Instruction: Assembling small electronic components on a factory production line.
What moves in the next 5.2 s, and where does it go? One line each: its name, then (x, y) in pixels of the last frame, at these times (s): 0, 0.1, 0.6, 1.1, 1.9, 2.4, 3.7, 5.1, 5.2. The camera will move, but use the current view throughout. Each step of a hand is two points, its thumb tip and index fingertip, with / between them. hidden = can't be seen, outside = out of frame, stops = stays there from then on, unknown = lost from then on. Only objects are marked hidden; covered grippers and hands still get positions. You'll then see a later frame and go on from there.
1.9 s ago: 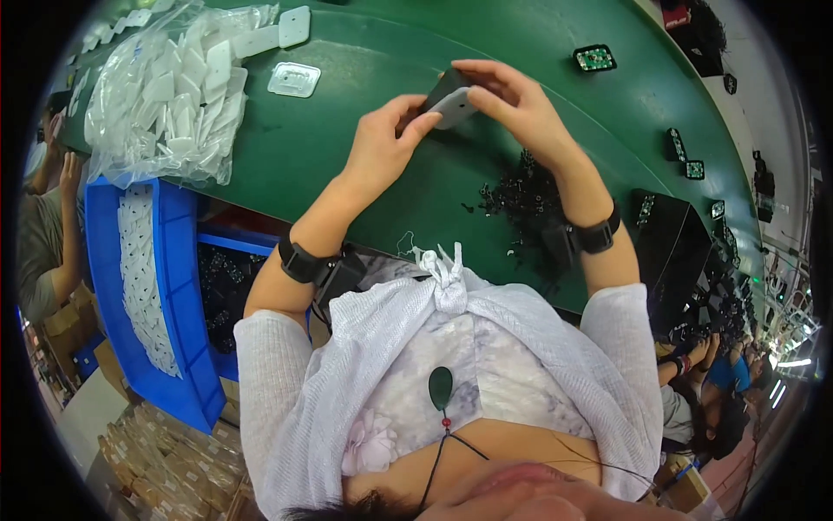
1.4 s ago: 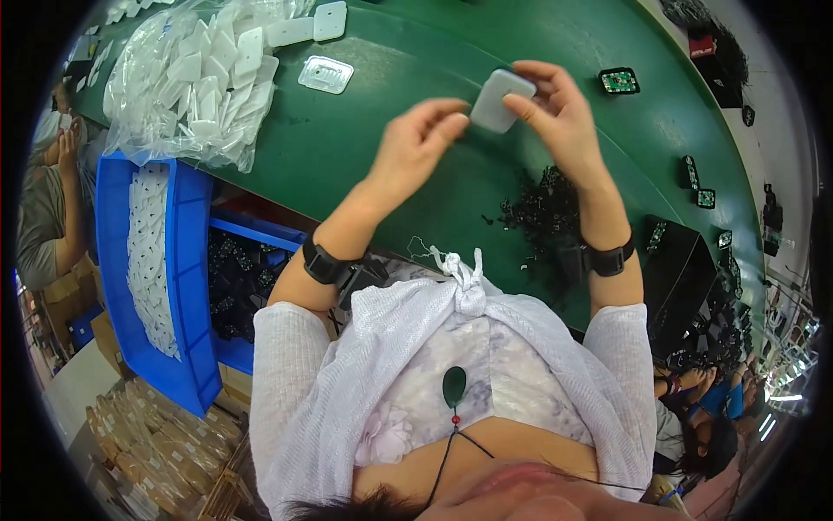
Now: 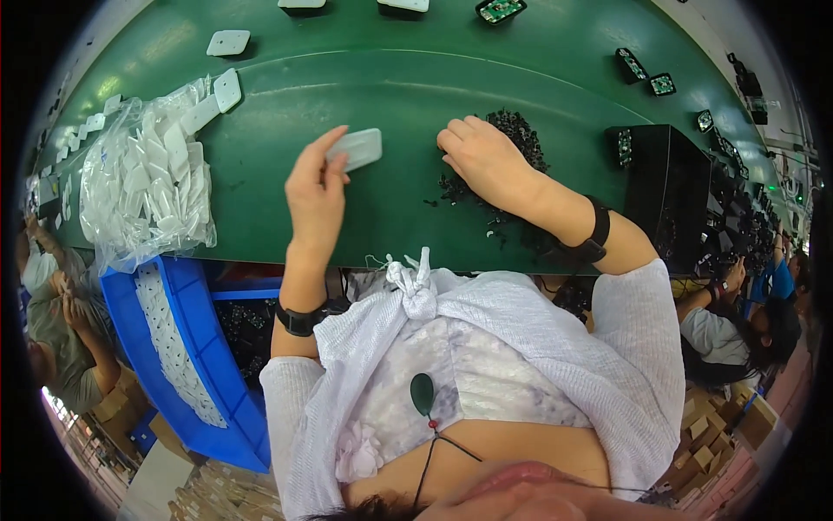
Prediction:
white plastic cover: (355, 150) (377, 156) (463, 137) (490, 126) (471, 118) (466, 123) (382, 114) hidden hidden
black housing with circuit board: (500, 10) (500, 10) (500, 10) (500, 10) (500, 10) (500, 10) (460, 6) (395, 112) (393, 111)
small black button piece: hidden hidden (497, 126) (485, 126) (463, 126) (457, 131) (378, 109) hidden hidden
left hand: (337, 154)/(336, 128) (367, 158)/(370, 141) (446, 133)/(452, 126) (477, 135)/(487, 129) (452, 134)/(456, 127) (454, 141)/(452, 136) (362, 88)/(364, 86) (361, 133)/(378, 100) (364, 135)/(379, 100)
right hand: (451, 158)/(449, 147) (457, 156)/(453, 148) (502, 127)/(500, 126) (489, 133)/(500, 139) (479, 132)/(484, 128) (467, 132)/(480, 132) (463, 11)/outside (416, 121)/(394, 97) (414, 121)/(391, 99)

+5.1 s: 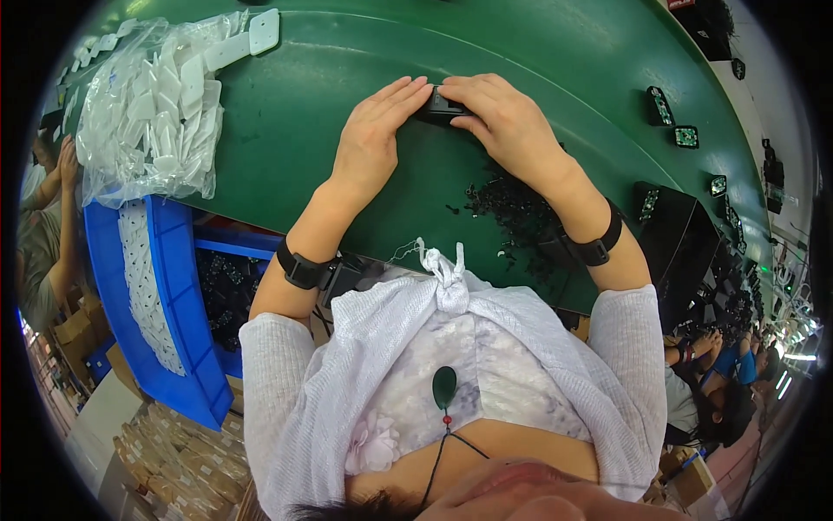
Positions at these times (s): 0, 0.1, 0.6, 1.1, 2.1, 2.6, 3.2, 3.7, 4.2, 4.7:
white plastic cover: hidden hidden hidden (471, 115) (559, 20) (539, 13) stops
black housing with circuit board: (442, 104) (440, 102) (452, 87) (461, 98) (550, 26) (539, 18) stops
clear bag of white covers: (159, 115) (159, 115) (159, 115) (159, 115) (159, 115) (159, 115) (159, 115) (162, 116) (190, 135) (217, 140)
white plastic cover: hidden hidden hidden hidden hidden hidden hidden hidden (294, 113) (354, 188)
left hand: (398, 115)/(427, 86) (400, 118)/(428, 86) (434, 98)/(428, 63) (456, 114)/(448, 113) (274, 16)/(247, 18) (280, 42)/(277, 43) (210, 106)/(202, 115) (185, 138)/(184, 146) (263, 119)/(272, 125) (337, 176)/(335, 179)
right hand: (461, 120)/(446, 89) (458, 119)/(443, 90) (465, 72)/(458, 55) (478, 105)/(469, 66) (558, 13)/(559, 8) (478, 153)/(482, 139) (486, 148)/(488, 142) (491, 146)/(494, 140) stops

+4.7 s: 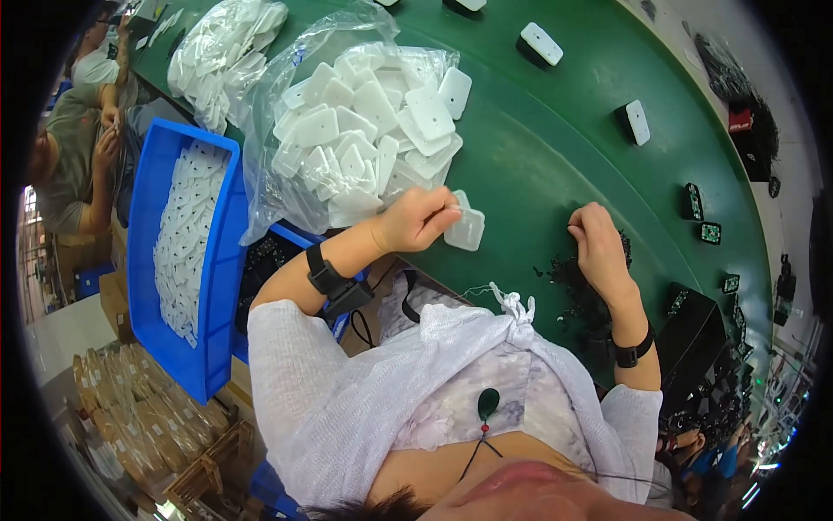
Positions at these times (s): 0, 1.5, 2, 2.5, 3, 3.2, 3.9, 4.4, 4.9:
white plastic cover: (465, 227) (594, 239) (588, 241) (579, 258) (485, 179) (500, 189) (516, 200) (517, 203) (552, 207)
white plastic cover: (457, 203) (467, 182) stops
black housing with circuit board: (675, 301) (675, 301) (675, 301) (675, 301) (675, 301) (675, 301) (675, 301) (659, 255) (628, 191)
small black button piece: hidden (578, 238) (570, 246) (562, 253) (475, 178) (491, 188) (508, 196) (530, 199) (551, 202)
pile of small black parts: (582, 276) (582, 276) (582, 276) (582, 276) (582, 276) (604, 268) (608, 261) (617, 271) (617, 271)
left hand: (455, 211)/(448, 212) (572, 242)/(573, 232) (571, 245)/(568, 241) (557, 251)/(563, 249) (462, 173)/(472, 167) (480, 183)/(489, 175) (502, 190)/(509, 182) (520, 177)/(521, 169) (528, 220)/(544, 182)
right hand: (578, 226)/(580, 222) (586, 247)/(592, 247) (576, 247)/(590, 244) (566, 259)/(578, 252) (500, 266)/(517, 229) (571, 256)/(591, 226) (567, 305)/(572, 286) (668, 276)/(692, 266) (622, 199)/(635, 177)

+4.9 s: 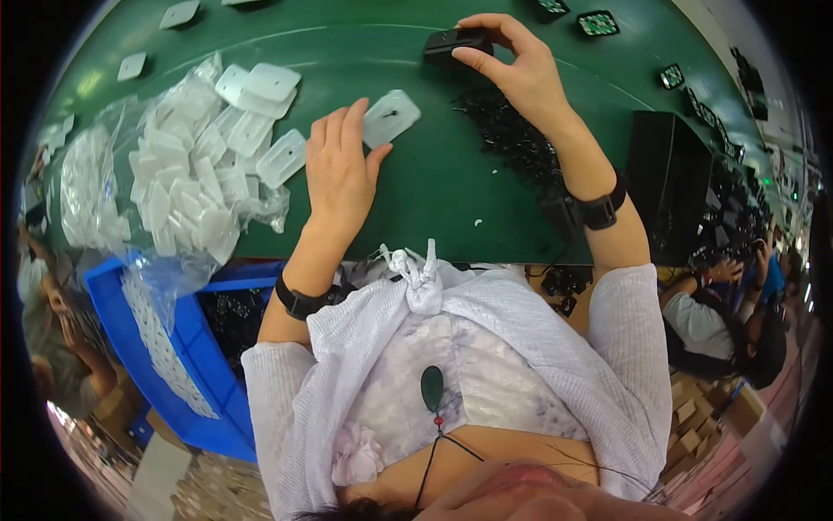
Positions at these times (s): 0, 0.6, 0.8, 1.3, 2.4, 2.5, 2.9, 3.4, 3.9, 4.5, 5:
white plastic cover: (388, 119) hidden hidden hidden (401, 3) outside outside stops
black housing with circuit board: (457, 46) (374, 128) (371, 132) (373, 127) (403, 10) (408, 3) (380, 8) stops
white plastic cover: (272, 82) (272, 82) (272, 82) hidden hidden hidden (267, 76) (349, 109) (376, 146) stops
left hand: (382, 145)/(364, 100) (346, 142)/(351, 101) (346, 151)/(369, 112) (366, 148)/(377, 107) (265, 98)/(265, 72) (281, 96)/(272, 73) (277, 84)/(262, 76) (329, 112)/(331, 110) (360, 148)/(367, 133) (373, 149)/(378, 134) (375, 148)/(376, 134)
right hand: (468, 58)/(468, 26) (407, 132)/(387, 104) (407, 140)/(385, 113) (409, 135)/(387, 109) (432, 0)/outside outside outside (462, 107)/(458, 98) (471, 104)/(462, 97) (434, 107)/(436, 104) (389, 135)/(393, 133)

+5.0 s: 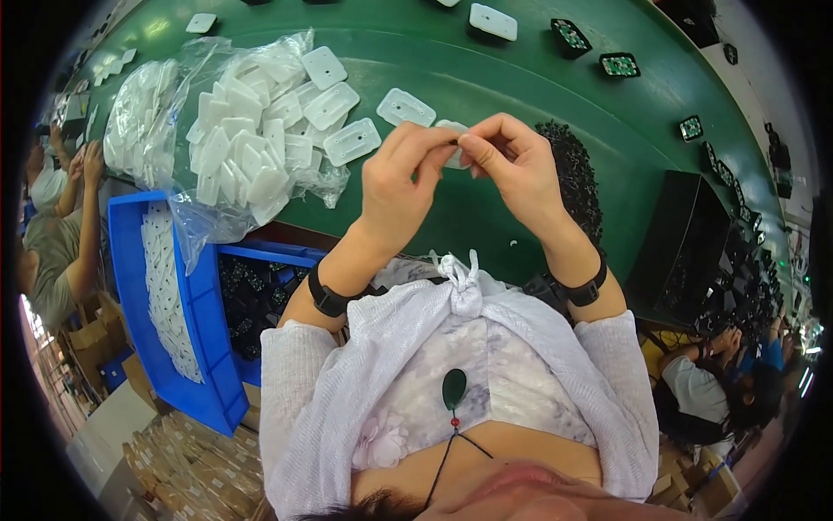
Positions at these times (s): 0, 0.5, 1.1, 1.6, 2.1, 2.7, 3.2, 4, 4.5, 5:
white plastic cover: (454, 143) (461, 132) (463, 131) (467, 146) (457, 162) (461, 170) (468, 160) (480, 152) (488, 147) (492, 86)
black housing with circuit board: (570, 36) (570, 36) (570, 36) (570, 36) (570, 36) (517, 68) (488, 128) (473, 155) (480, 140) (494, 77)
small black button piece: (456, 141) (457, 139) (454, 143) (461, 152) (450, 157) (460, 165) (474, 157) hidden hidden (493, 79)
left hand: (446, 150)/(452, 136) (448, 145)/(445, 119) (449, 150)/(450, 140) (450, 153)/(448, 152) (429, 148)/(437, 134) (459, 190)/(453, 146) (433, 169)/(444, 131) (452, 190)/(462, 149) (467, 159)/(475, 149) (438, 107)/(425, 72)
right hand: (463, 140)/(465, 140) (472, 150)/(478, 148) (467, 144)/(476, 146) (474, 151)/(493, 132) (494, 114)/(502, 96) (519, 66)/(516, 54) (507, 139)/(499, 101) (488, 168)/(473, 132) (492, 149)/(486, 110) (498, 83)/(500, 51)

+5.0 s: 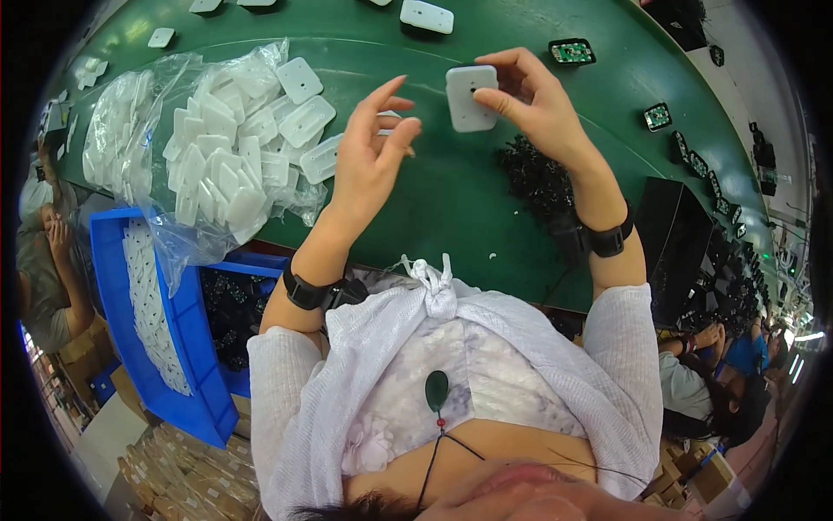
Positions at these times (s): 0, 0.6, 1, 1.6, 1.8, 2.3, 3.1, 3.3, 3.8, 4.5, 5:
white plastic cover: (471, 98) (458, 129) (453, 132) (446, 155) (449, 165) (447, 168) (453, 161) (450, 124) (457, 36) (448, 25) (448, 25)
black housing with circuit board: (474, 95) (460, 126) (454, 129) (445, 137) (445, 146) (447, 165) (447, 142) (440, 108) (452, 28) (443, 35) (443, 35)
small black button piece: (472, 90) (461, 119) hidden hidden hidden (463, 165) hidden hidden hidden hidden hidden
left hand: (415, 121)/(402, 84) (456, 138)/(438, 99) (449, 137)/(432, 101) (443, 160)/(438, 112) (444, 169)/(433, 141) (440, 154)/(440, 167) (450, 162)/(440, 147) (451, 131)/(439, 116) (405, 113)/(386, 81) (385, 128)/(369, 95) (385, 127)/(362, 106)
right hand: (477, 94)/(480, 61) (463, 99)/(447, 97) (454, 116)/(442, 98) (477, 134)/(459, 115) (477, 141)/(462, 113) (468, 142)/(451, 141) (471, 159)/(465, 122) (464, 122)/(458, 83) (459, 31)/(453, 7) (493, 57)/(500, 41) (510, 160)/(515, 153)

